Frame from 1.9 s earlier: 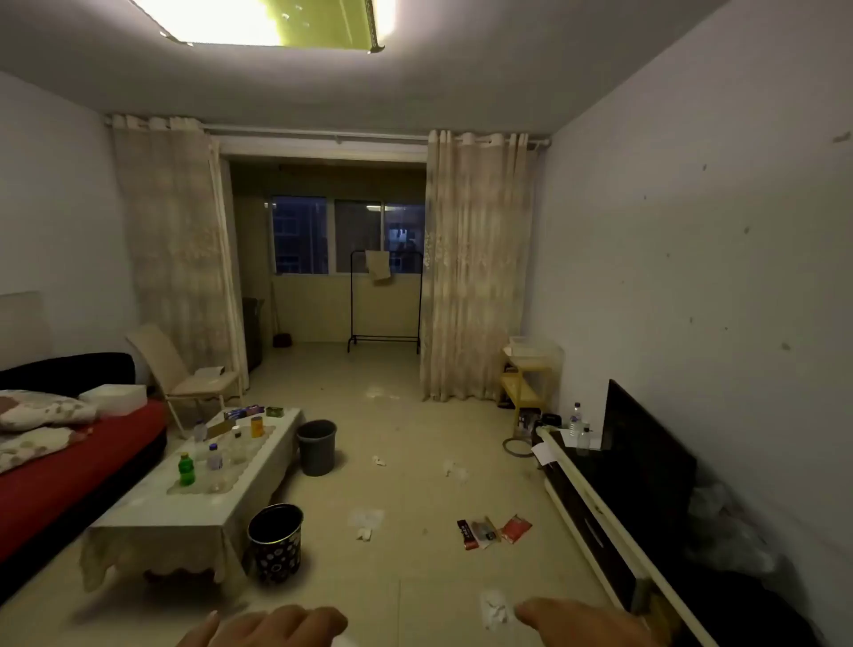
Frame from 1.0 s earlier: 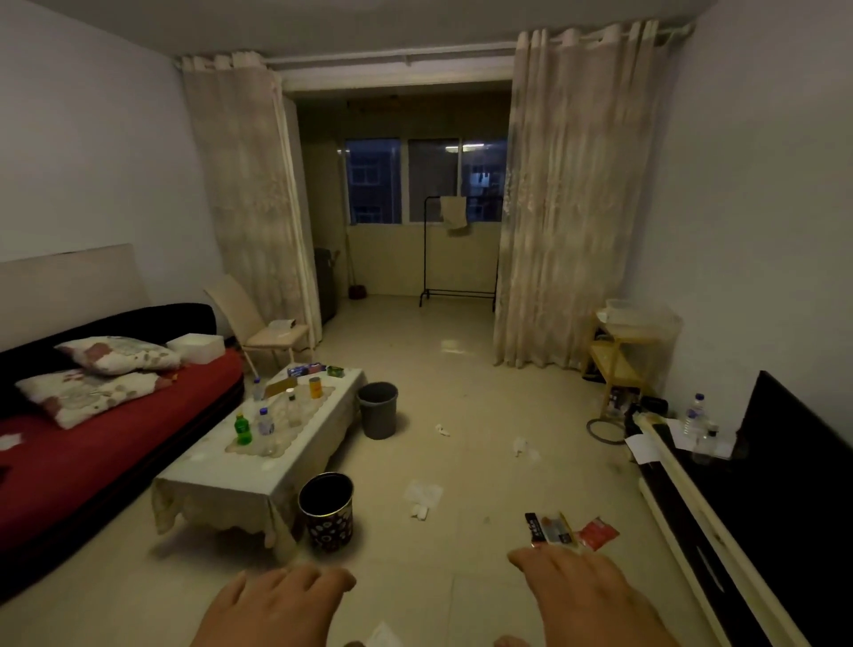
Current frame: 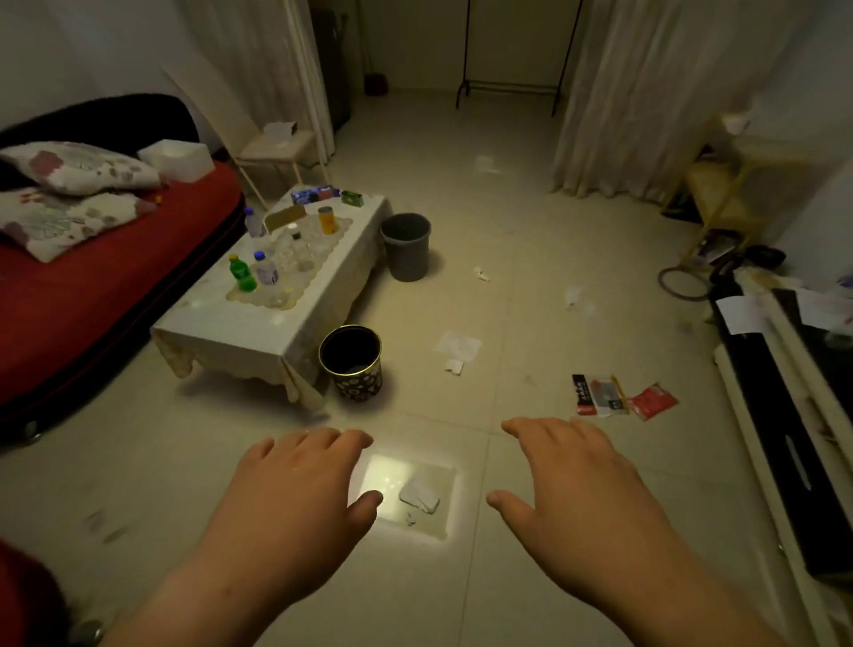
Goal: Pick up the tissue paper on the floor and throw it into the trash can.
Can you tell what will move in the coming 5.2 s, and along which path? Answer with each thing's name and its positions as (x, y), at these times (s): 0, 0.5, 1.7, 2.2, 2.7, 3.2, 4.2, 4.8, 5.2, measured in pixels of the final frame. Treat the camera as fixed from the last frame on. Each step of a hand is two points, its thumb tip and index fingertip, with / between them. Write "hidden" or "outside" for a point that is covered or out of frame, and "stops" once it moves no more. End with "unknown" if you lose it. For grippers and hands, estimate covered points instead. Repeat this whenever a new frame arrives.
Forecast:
folded white tissue: (420, 494) (420, 494) (420, 503) (398, 419) (341, 296) (348, 269) hidden hidden hidden
small white tissue scrap: (411, 519) (411, 519) (408, 525) (375, 420) (306, 301) (322, 273) (339, 307) hidden hidden
left hand: (391, 482)/(380, 419) (424, 457)/(417, 423) (410, 531)/(407, 523) (378, 431)/(377, 420) (311, 314)/(313, 303) (324, 282)/(325, 276) (338, 317)/(338, 311) (345, 167)/(349, 157) (384, 130)/(410, 115)
right hand: (484, 481)/(503, 408) (464, 451)/(472, 412) (435, 512)/(427, 503) (411, 426)/(406, 416) (359, 308)/(354, 300) (361, 278)/(357, 274) (355, 322)/(362, 317) (365, 180)/(383, 169) (402, 146)/(441, 135)

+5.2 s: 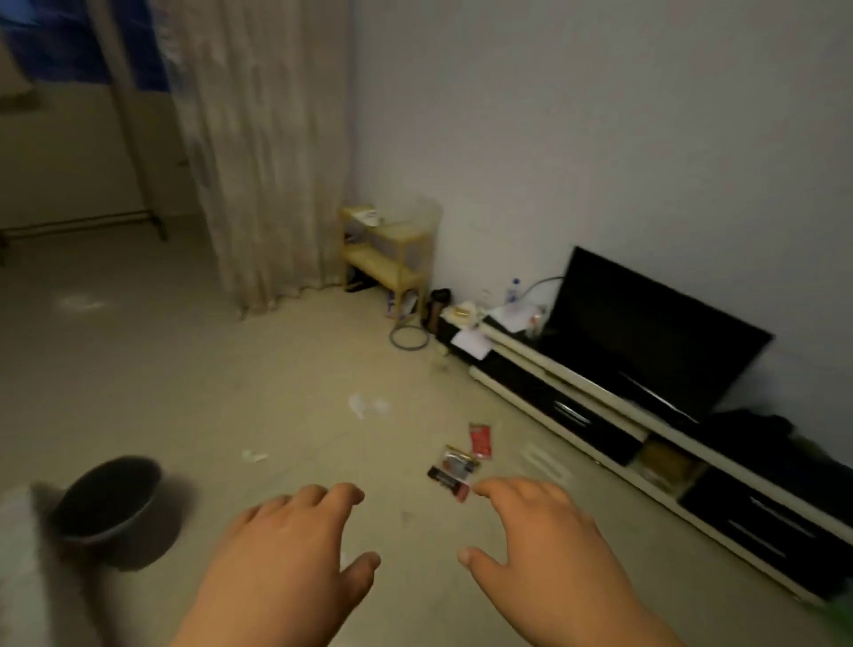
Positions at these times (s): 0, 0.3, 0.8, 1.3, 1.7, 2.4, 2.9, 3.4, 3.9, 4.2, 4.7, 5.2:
crumpled white tissue: (538, 549) (538, 549) (538, 549) (538, 549) (538, 549) (538, 549) (538, 549) (541, 547) (542, 554) (544, 540) (551, 490) (573, 376)
left hand: (401, 545)/(382, 472) (760, 614)/(719, 526) outside outside (730, 428)/(702, 398) (645, 434)/(625, 416) (572, 520)/(557, 495) (547, 555)/(538, 527) (537, 549)/(536, 543) (535, 541)/(535, 529) (546, 504)/(534, 478) (571, 387)/(549, 363)
right hand: (455, 544)/(467, 471) outside outside outside (787, 440)/(777, 410) (672, 432)/(662, 412) (586, 510)/(583, 494) (548, 558)/(541, 533) (547, 550)/(549, 551) (556, 544)/(555, 542) (570, 494)/(567, 492) (589, 379)/(584, 373)

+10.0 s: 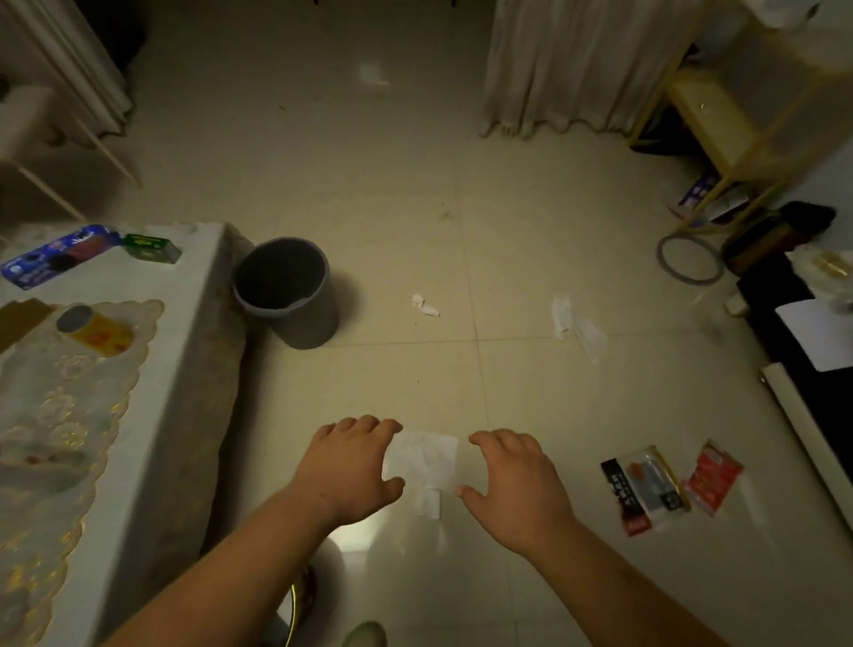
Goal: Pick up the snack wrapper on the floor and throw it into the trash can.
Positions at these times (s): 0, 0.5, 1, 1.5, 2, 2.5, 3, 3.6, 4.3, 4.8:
large flat white tissue sheet: (422, 459) (422, 459) (429, 456) (422, 458) (392, 455) (398, 447) (347, 417) (122, 612) (213, 610) (240, 612)
small folded white tissue: (428, 503) (428, 503) (428, 503) (428, 503) (418, 500) (434, 469) (408, 416) (174, 596) (216, 614) (202, 644)
left hand: (405, 477)/(401, 420) (428, 475)/(427, 442) (437, 484)/(440, 450) (417, 466)/(421, 453) (385, 464)/(388, 450) (388, 457)/(393, 441) (333, 439)/(335, 402) outside/(47, 643) outside/(174, 626) outside/(158, 638)
right hand: (458, 482)/(471, 434) (447, 496)/(456, 467) (443, 498)/(449, 473) (433, 500)/(438, 475) (423, 510)/(420, 493) (442, 480)/(434, 471) (414, 428)/(401, 416) (200, 598)/(175, 593) (217, 626)/(217, 612) (225, 628)/(224, 593)

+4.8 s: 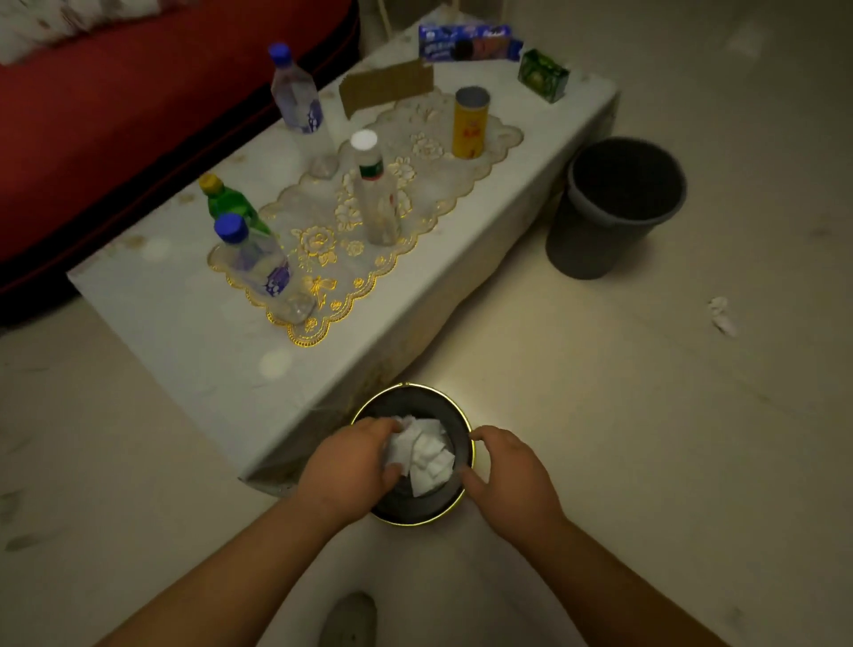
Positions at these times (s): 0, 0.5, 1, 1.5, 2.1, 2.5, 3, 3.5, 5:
left hand: (403, 466)/(403, 425) outside unknown
right hand: (461, 471)/(469, 438) outside unknown

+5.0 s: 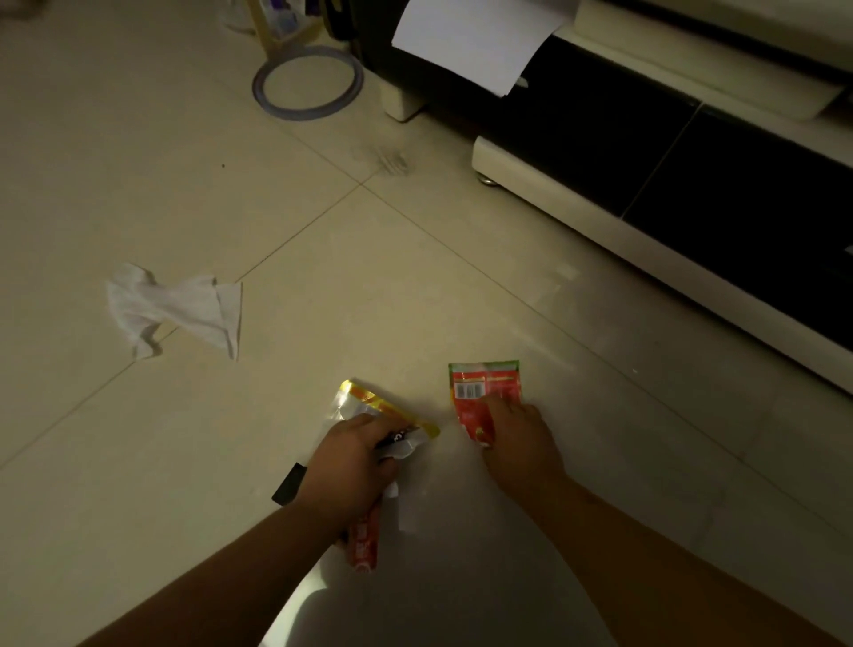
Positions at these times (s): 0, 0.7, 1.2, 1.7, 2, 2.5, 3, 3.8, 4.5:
red snack wrapper: (482, 396) (562, 189) hidden hidden hidden hidden hidden hidden hidden
right hand: (485, 443)/(484, 407) (755, 112)/outside unknown

